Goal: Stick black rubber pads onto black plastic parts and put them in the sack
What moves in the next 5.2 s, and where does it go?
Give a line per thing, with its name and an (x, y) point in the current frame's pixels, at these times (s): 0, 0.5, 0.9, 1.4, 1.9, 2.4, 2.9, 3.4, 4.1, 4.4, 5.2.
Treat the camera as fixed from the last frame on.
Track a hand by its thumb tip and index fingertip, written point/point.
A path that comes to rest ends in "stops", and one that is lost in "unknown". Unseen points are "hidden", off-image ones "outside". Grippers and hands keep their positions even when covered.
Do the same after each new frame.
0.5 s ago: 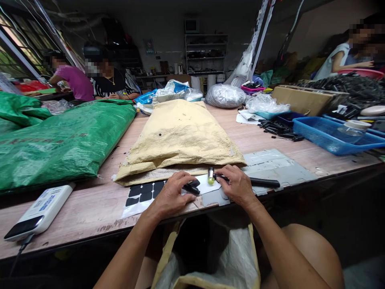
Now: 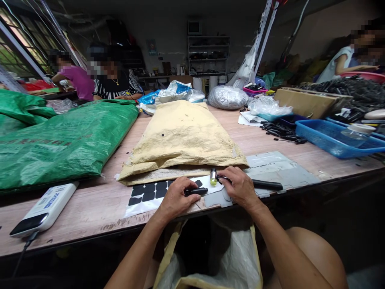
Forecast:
small hammer with yellow tip and black handle: (247, 182) (235, 189) (231, 194) (242, 191) (242, 194) (239, 196) (238, 196) (246, 198) (245, 203) (241, 207) (252, 189)
left hand: (198, 195)/(199, 189) (198, 196)/(197, 191) (198, 196)/(197, 192) (198, 192)/(198, 189) (196, 187)/(200, 189) (198, 193)/(200, 190) (198, 193)/(201, 190) (197, 189)/(200, 187) (198, 192)/(200, 189) stops
right hand: (222, 177)/(218, 175) (213, 181)/(206, 178) (210, 187)/(201, 185) (224, 179)/(218, 176) (221, 179)/(215, 176) (219, 178)/(212, 172) (217, 182)/(208, 176) (223, 180)/(216, 177) (223, 183)/(217, 179) (220, 188)/(211, 181) (226, 184)/(220, 175)

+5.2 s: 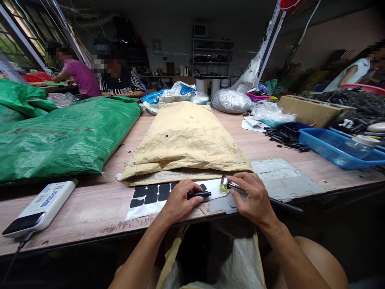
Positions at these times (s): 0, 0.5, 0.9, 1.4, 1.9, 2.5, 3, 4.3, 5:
small hammer with yellow tip and black handle: (260, 197) (259, 196) (259, 196) (259, 196) (259, 196) (261, 197) (262, 196) (262, 197) (243, 200)
black plastic part: (200, 194) (204, 195) (202, 196) (206, 198) (205, 196) (222, 232) hidden hidden hidden
left hand: (202, 198)/(203, 193) (204, 198)/(206, 194) (196, 198)/(203, 199) (201, 199)/(205, 198) (202, 194)/(202, 205) (218, 231)/(214, 239) (213, 275)/(215, 266) (198, 196)/(197, 193) (199, 198)/(199, 192)
right hand: (232, 189)/(226, 179) (207, 199)/(210, 197) (203, 200)/(205, 201) (206, 207)/(209, 200) (223, 190)/(226, 187) (225, 188)/(230, 185) (225, 188)/(229, 185) (226, 188)/(229, 184) (218, 189)/(210, 182)

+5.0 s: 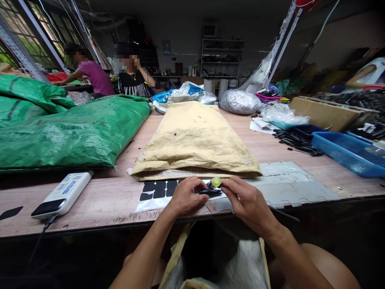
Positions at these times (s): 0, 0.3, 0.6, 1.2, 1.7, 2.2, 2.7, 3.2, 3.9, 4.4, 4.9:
small hammer with yellow tip and black handle: (253, 200) (245, 201) (251, 201) (264, 197) (264, 193) (265, 193) (266, 192) (266, 193) (266, 192) (265, 193) (256, 199)
black plastic part: (209, 192) (206, 190) (210, 191) (209, 190) (209, 191) (210, 191) (232, 262) hidden hidden hidden hidden
left hand: (206, 196)/(207, 190) (207, 196)/(205, 192) (207, 195)/(208, 190) (204, 195)/(206, 189) (206, 197)/(204, 189) (208, 193)/(207, 189) (229, 267)/(227, 258) (222, 225)/(221, 226) (185, 159)/(180, 160) (206, 194)/(205, 188) (208, 195)/(208, 189)
right hand: (226, 188)/(218, 181) (219, 191)/(210, 183) (226, 189)/(217, 181) (236, 181)/(232, 177) (238, 184)/(233, 179) (238, 183)/(233, 179) (238, 184)/(233, 179) (238, 183)/(233, 179) (237, 183)/(234, 179) (238, 184)/(234, 179) (232, 184)/(225, 178)

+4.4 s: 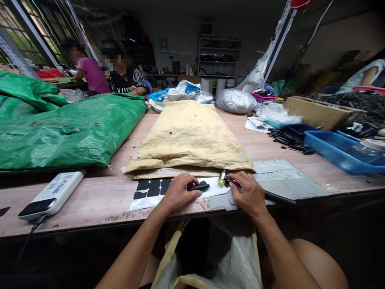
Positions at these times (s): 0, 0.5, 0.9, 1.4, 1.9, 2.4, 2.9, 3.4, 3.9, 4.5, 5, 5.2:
small hammer with yellow tip and black handle: (257, 190) (248, 195) (239, 198) (240, 198) (238, 198) (246, 198) (252, 190) stops
black plastic part: (199, 187) (199, 189) (200, 190) (200, 191) (200, 192) (200, 191) (199, 184) (197, 183) (234, 267) hidden hidden hidden
left hand: (200, 192)/(199, 186) (202, 193)/(203, 187) (201, 195)/(203, 189) (201, 195)/(202, 189) (200, 195)/(201, 192) (199, 195)/(201, 191) (198, 187)/(200, 186) (195, 179)/(196, 191) (225, 267)/(225, 260) (206, 203)/(207, 203) (180, 150)/(179, 147) (182, 149)/(178, 148)
right hand: (232, 182)/(228, 177) (225, 182)/(218, 176) (217, 187)/(208, 180) (217, 187)/(208, 180) (215, 188)/(205, 182) (222, 186)/(214, 182) (227, 181)/(222, 178) stops

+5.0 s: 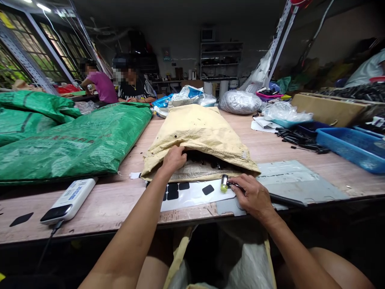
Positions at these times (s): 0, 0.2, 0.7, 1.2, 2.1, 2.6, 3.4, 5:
small hammer with yellow tip and black handle: (263, 195) (264, 194) (263, 194) (262, 194) (251, 207) (261, 201) (263, 195) (263, 195)
left hand: (185, 154)/(184, 151) (187, 153)/(183, 152) (188, 165)/(186, 163) (205, 199)/(206, 191) (206, 199)/(208, 194) (206, 196)/(206, 190) (204, 189)/(202, 185) (211, 201)/(212, 200)
right hand: (233, 185)/(229, 181) (234, 185)/(229, 181) (234, 185)/(230, 181) (236, 185)/(229, 181) (224, 191)/(213, 183) (234, 183)/(227, 177) (236, 185)/(231, 180) (236, 185)/(231, 180)

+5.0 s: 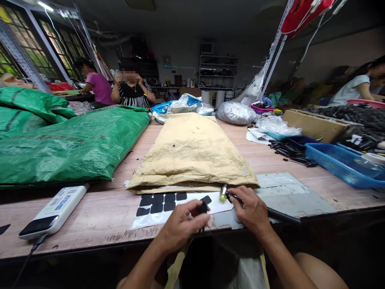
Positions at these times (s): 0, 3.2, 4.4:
small hammer with yellow tip and black handle: (260, 208) (259, 207) (237, 221)
left hand: (210, 215)/(211, 213) (183, 180)/(182, 179) (198, 211)/(198, 207)
right hand: (234, 197)/(228, 192) (235, 197)/(231, 191) (215, 207)/(204, 197)

